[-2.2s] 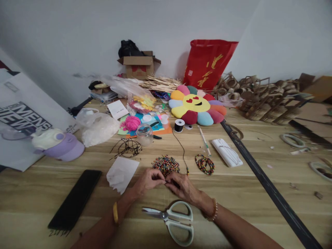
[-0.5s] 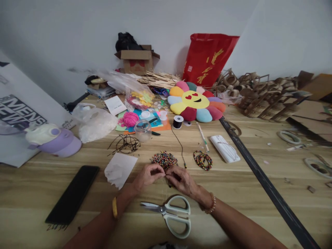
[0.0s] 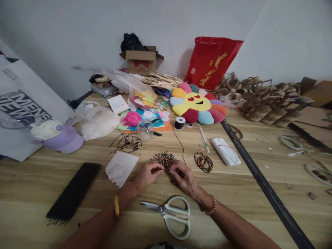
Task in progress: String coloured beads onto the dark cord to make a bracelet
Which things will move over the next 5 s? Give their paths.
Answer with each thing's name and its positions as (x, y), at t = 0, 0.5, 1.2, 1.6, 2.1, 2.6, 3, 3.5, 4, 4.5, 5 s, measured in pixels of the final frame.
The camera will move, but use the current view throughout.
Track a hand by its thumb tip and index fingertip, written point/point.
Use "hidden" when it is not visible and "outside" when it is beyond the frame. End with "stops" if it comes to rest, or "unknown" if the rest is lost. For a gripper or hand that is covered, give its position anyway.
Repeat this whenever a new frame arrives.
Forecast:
left hand: (162, 171)/(164, 172) (164, 173)/(167, 176) (164, 172)/(165, 171) (165, 176)/(164, 174) (165, 177)/(164, 175) (164, 178)/(164, 176) (166, 180)/(163, 177) (165, 180)/(163, 179) (165, 175)/(162, 176) (166, 178)/(163, 178) (160, 167)/(159, 169)
right hand: (171, 170)/(171, 175) (172, 169)/(172, 172) (171, 172)/(171, 176) (169, 176)/(168, 180) (169, 176)/(168, 180) (168, 177)/(168, 181) (166, 181)/(166, 181) (166, 181)/(166, 182) (167, 190)/(171, 190) (165, 182)/(166, 181) (170, 174)/(168, 176)

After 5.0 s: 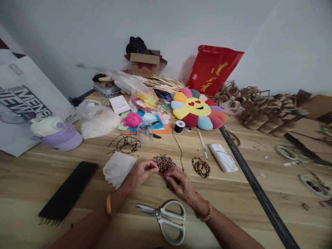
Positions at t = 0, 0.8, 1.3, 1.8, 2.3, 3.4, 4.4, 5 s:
left hand: (159, 170)/(157, 171) (157, 173)/(159, 176) (158, 174)/(159, 177) (157, 173)/(159, 174) (159, 175)/(160, 175) stops

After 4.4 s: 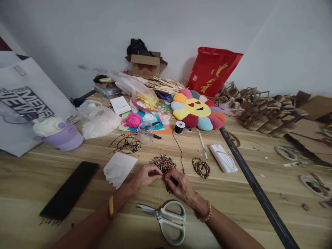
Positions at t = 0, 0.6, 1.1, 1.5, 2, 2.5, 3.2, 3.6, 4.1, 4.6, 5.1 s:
right hand: (167, 178)/(166, 183) (167, 178)/(167, 183) (167, 178)/(167, 183) (167, 178)/(167, 183) (167, 178)/(167, 183) (167, 178)/(167, 184) (164, 181)/(165, 183) (164, 182)/(164, 182) (164, 187)/(165, 190) (163, 181)/(165, 180) (164, 189)/(164, 190)

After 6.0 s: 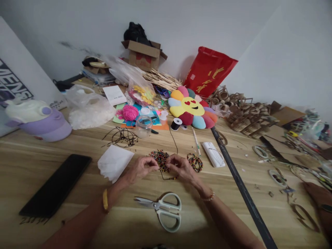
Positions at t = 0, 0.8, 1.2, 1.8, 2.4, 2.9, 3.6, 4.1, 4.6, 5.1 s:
dark cord with coloured beads: (169, 178) (179, 162) (179, 161) (181, 167) (182, 166) (183, 166) (182, 166) stops
left hand: (159, 167)/(157, 170) (158, 166)/(157, 169) (159, 168)/(158, 170) (152, 154)/(152, 157) (148, 162)/(149, 164) (151, 161)/(152, 164) (159, 170)/(158, 170) (157, 173)/(156, 173) stops
right hand: (167, 165)/(168, 165) (157, 169)/(160, 171) (158, 170)/(160, 171) (160, 177)/(159, 181) (161, 177)/(159, 181) (164, 173)/(163, 178) (165, 172)/(164, 175) (163, 174)/(163, 178) stops

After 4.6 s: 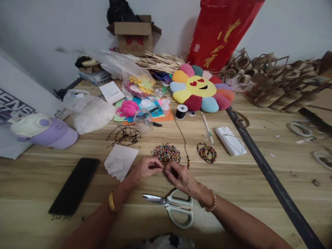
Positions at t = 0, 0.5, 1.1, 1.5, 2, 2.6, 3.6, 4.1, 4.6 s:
left hand: (162, 171)/(162, 170) (163, 170)/(163, 170) (163, 172)/(163, 171) (162, 172)/(162, 172) (163, 174)/(162, 175) (161, 164)/(161, 166) (155, 163)/(157, 163) stops
right hand: (167, 171)/(168, 175) (166, 171)/(167, 175) (164, 173)/(165, 174) (164, 174)/(164, 175) (162, 180)/(167, 179) (165, 174)/(164, 177) (165, 173)/(163, 177) (165, 174)/(165, 176) (166, 171)/(165, 175)

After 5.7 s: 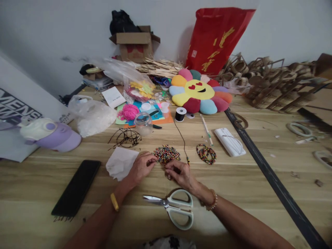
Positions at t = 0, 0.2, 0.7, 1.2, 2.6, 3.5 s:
left hand: (154, 162)/(157, 162) (154, 162)/(158, 162) (156, 163)/(159, 164) (158, 164)/(158, 165) (163, 171)/(162, 170) (162, 172)/(163, 172)
right hand: (165, 170)/(166, 171) (166, 167)/(168, 168) (168, 164)/(169, 166) (167, 168)/(167, 171) (167, 171)/(168, 176) (166, 172)/(166, 175)

